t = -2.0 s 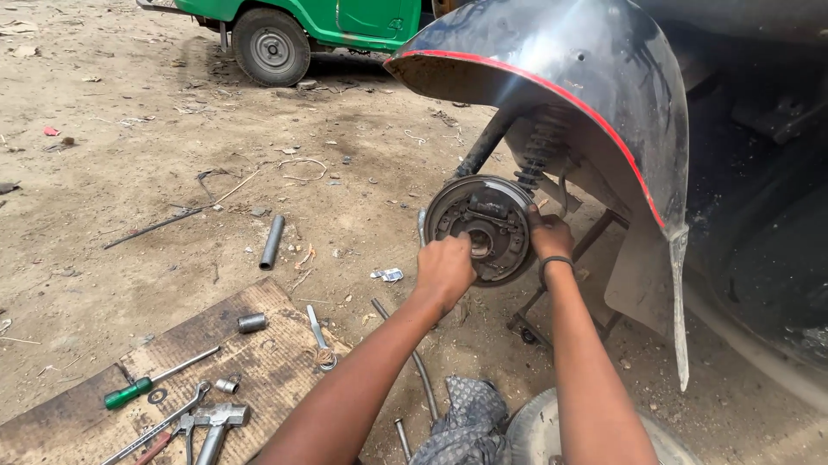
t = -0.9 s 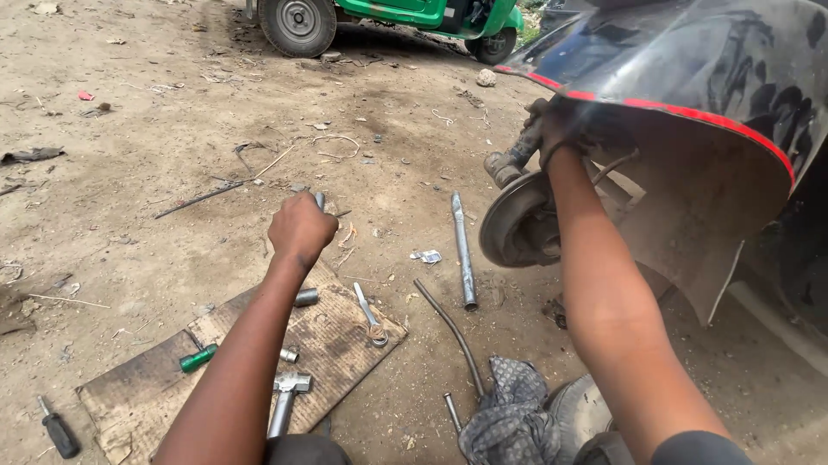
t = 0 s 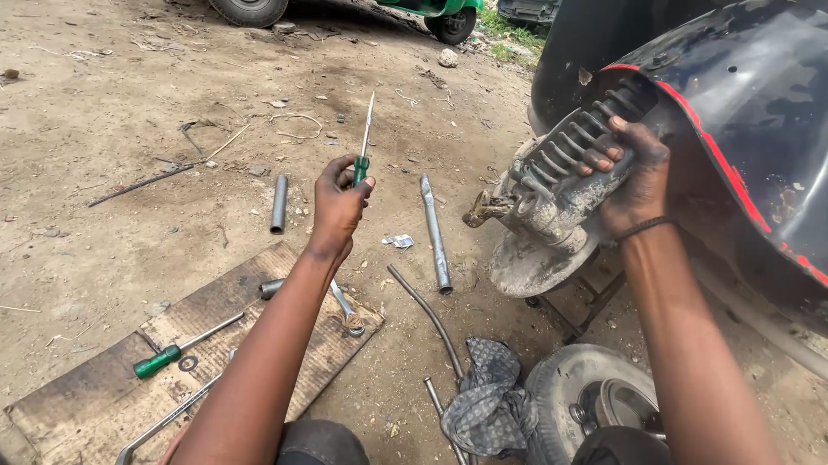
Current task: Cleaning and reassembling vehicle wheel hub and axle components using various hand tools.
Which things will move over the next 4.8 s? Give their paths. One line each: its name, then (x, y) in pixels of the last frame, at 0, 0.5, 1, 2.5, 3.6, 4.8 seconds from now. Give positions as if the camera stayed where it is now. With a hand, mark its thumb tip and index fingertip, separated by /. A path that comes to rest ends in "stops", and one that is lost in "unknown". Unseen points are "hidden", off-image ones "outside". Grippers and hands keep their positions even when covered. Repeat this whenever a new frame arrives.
green-handled screwdriver: (365, 149) (484, 172) (487, 186) (442, 191) (491, 205) (344, 205)
front fork assembly with spring, hub and black fender: (578, 187) (560, 189) (557, 193) (575, 197) (563, 192) (575, 181)
greasy brown striped rag: (484, 209) (484, 209) (472, 212) (468, 205) (466, 224) (414, 204)
small greasy bearing: hidden hidden hidden hidden (469, 242) (445, 226)
left hand: (376, 183)/(367, 167) (476, 195)/(466, 187) (459, 196)/(457, 193) (436, 201)/(427, 190) (480, 218)/(479, 209) (338, 196)/(338, 191)
right hand: (620, 118)/(620, 129) (600, 128)/(603, 148) (596, 130)/(594, 151) (613, 141)/(615, 161) (599, 132)/(598, 147) (533, 211)/(566, 189)

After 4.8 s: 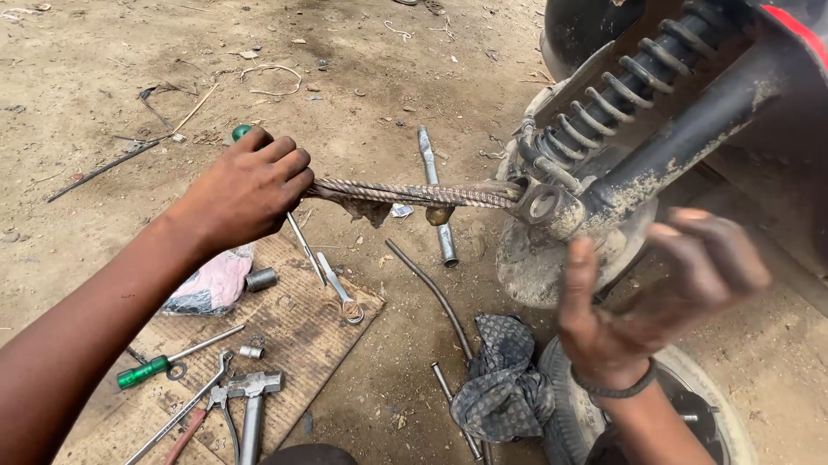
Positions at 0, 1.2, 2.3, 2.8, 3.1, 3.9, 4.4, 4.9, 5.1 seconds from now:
green-handled screwdriver: (288, 217) (268, 202) (240, 333) (217, 416) stops
greasy brown striped rag: (395, 196) (380, 177) (432, 174) (428, 199) (445, 226) (493, 193) (483, 204) (478, 196) (474, 198)
small greasy bearing: (439, 214) (426, 200) (448, 172) (445, 197) (458, 230) hidden hidden hidden hidden
left hand: (296, 185)/(296, 176) (270, 168)/(270, 153) (255, 338)/(240, 342) (256, 273)/(238, 268) (457, 171)/(460, 168) (473, 212)/(478, 212) (458, 208)/(457, 210) (447, 199)/(457, 213) (445, 199)/(453, 208)
right hand: (565, 219)/(620, 188) (458, 184)/(463, 167) (460, 139)/(462, 119) (457, 153)/(464, 130) (474, 178)/(473, 153) (486, 132)/(491, 127) (494, 217)/(489, 192) (492, 210)/(491, 205) (490, 213)/(488, 208)

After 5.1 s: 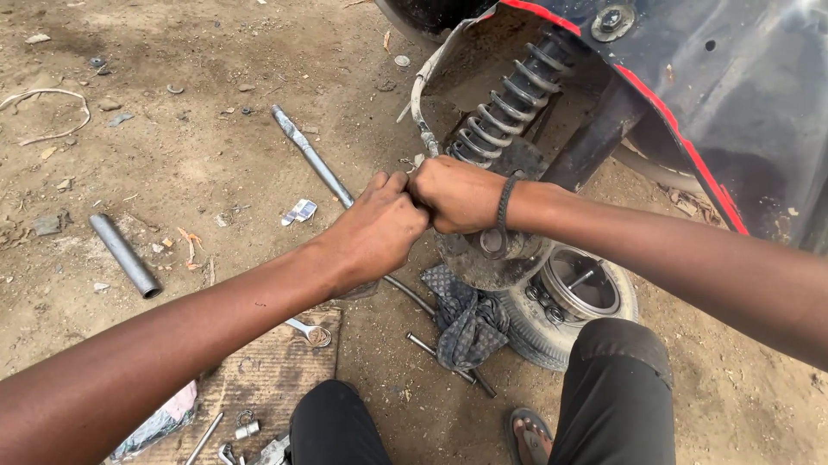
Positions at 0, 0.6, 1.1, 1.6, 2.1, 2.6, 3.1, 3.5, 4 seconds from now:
greasy brown striped rag: (417, 204) (397, 209) (391, 244) (101, 208) (70, 183) (135, 225) (138, 279) (297, 123) (400, 147)
left hand: (393, 224)/(403, 225) (383, 202)/(393, 198) (383, 229)/(393, 230) (94, 158)/(103, 147) (17, 116)/(16, 110) (77, 189)/(79, 189) (116, 249)/(117, 244) (284, 107)/(277, 100) (275, 201)/(257, 189)
right hand: (437, 210)/(431, 204) (416, 202)/(417, 185) (414, 224)/(411, 213) (186, 152)/(152, 123) (455, 203)/(447, 168) (458, 183)/(451, 167) (496, 147)/(476, 135) (493, 167)/(482, 147) (500, 172)/(492, 154)

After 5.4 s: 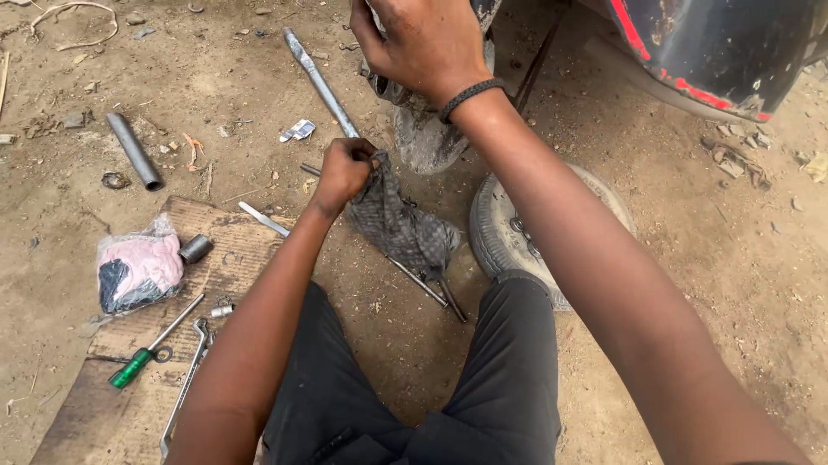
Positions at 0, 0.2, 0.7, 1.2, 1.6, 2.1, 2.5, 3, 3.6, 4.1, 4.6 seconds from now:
grey checked cloth: (401, 222) (390, 220) (392, 225) (433, 230) (517, 74) hidden hidden hidden hidden hidden hidden
pink and dark cloth bundle: (140, 269) (140, 269) (140, 269) (140, 269) (140, 269) (140, 269) (140, 269) (133, 208) (168, 184) (105, 264) (67, 276)
left hand: (377, 162)/(376, 156) (393, 192)/(397, 183) (403, 239)/(396, 228) (396, 217)/(390, 193) (321, 272)/(302, 257) (164, 297)/(131, 295) (151, 283)/(114, 270) (114, 237)/(114, 219) outside (55, 231)/(33, 212) outside
right hand: (361, 9)/(366, 1) (417, 113)/(415, 92) (450, 273)/(461, 252) (463, 186)/(486, 183) (527, 105)/(531, 99) (432, 183)/(439, 147) (313, 224)/(310, 207) (164, 213)/(166, 178) (167, 152)/(149, 158) (115, 187)/(100, 191) (98, 337)/(72, 306)

